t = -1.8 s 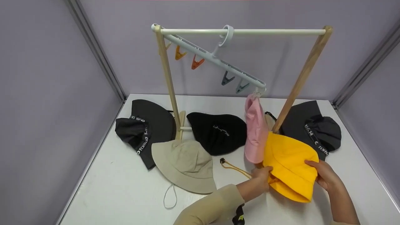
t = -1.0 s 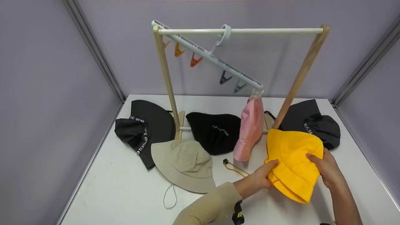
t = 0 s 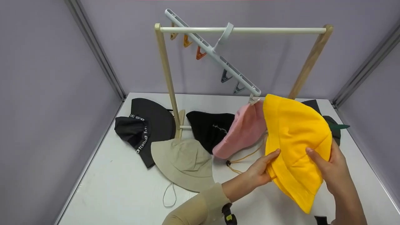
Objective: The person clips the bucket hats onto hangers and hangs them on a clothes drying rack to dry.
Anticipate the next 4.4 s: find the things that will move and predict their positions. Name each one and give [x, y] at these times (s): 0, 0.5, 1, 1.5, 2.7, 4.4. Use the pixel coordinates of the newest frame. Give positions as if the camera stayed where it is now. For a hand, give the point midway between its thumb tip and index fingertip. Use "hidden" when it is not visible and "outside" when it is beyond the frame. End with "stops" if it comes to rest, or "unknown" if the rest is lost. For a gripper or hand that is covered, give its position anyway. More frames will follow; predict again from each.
yellow bucket hat: [297, 147] [290, 147] [271, 143] [241, 138] [215, 128] [217, 127]
left hand: [282, 151] [274, 153] [255, 146] [232, 142] [210, 133] [222, 107]
right hand: [310, 142] [301, 148] [280, 153] [248, 151] [216, 144] [215, 135]

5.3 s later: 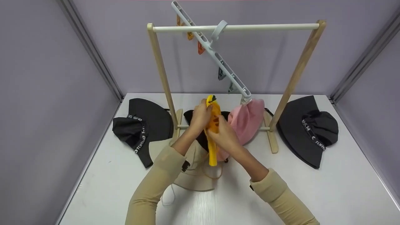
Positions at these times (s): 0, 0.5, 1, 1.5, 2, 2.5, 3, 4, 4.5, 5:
yellow bucket hat: [213, 126] [214, 128] [220, 127] [228, 129] [237, 130] [239, 132] [240, 133] [248, 130] [247, 129] [250, 117]
pale blue hanger with colored clips: [209, 49] [209, 49] [209, 53] [220, 57] [223, 59] [223, 58] [223, 58] [222, 58] [220, 59] [225, 60]
pink bucket hat: [245, 122] [245, 122] [240, 132] [246, 131] [258, 133] [260, 134] [260, 136] [263, 138] [262, 136] [262, 129]
left hand: [210, 103] [212, 103] [219, 103] [228, 105] [235, 105] [239, 109] [244, 110] [247, 101] [246, 100] [252, 111]
right hand: [211, 122] [229, 94] [242, 83] [254, 84] [258, 83] [256, 83] [254, 84] [254, 84] [254, 83] [260, 81]

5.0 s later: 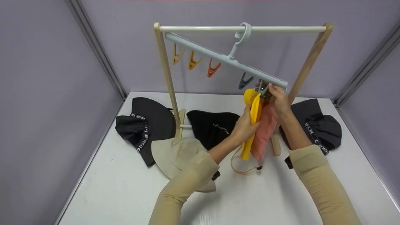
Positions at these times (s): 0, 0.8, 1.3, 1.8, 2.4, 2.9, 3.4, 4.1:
yellow bucket hat: [253, 119] [264, 113] [260, 111] [254, 109] stops
pale blue hanger with colored clips: [230, 61] [246, 60] stops
pink bucket hat: [266, 130] [277, 124] [275, 117] [269, 118] stops
left hand: [255, 112] [266, 134] [263, 133] [258, 132] [220, 127] [198, 128] [195, 130] [199, 130]
right hand: [265, 82] [277, 83] [280, 86] [284, 97] [242, 123] [227, 147] [225, 151] [223, 145]

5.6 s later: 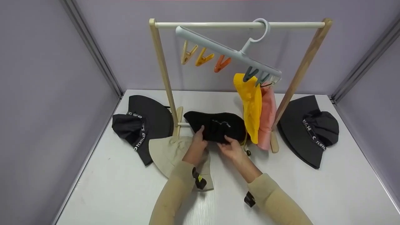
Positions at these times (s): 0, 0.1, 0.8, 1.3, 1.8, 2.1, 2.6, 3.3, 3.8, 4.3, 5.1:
left hand: [205, 127] [204, 126] [199, 124] [199, 124] [207, 129] [215, 136] [205, 131] [213, 126] [218, 121] [219, 123] [215, 114]
right hand: [223, 136] [223, 136] [225, 134] [226, 131] [227, 130] [227, 129] [227, 129] [228, 126] [231, 119] [231, 114] [229, 110]

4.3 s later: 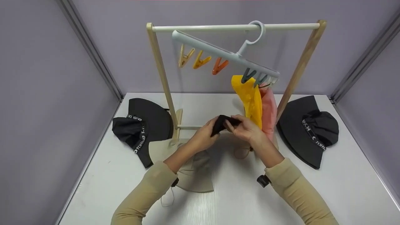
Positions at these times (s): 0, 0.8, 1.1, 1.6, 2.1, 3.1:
black bucket hat with white script: [217, 125] [213, 135] [212, 138] [209, 133] [219, 127] [234, 126]
left hand: [218, 124] [214, 116] [208, 117] [200, 112] [206, 104] [221, 102]
right hand: [230, 115] [227, 112] [229, 115] [237, 103] [244, 86] [251, 76]

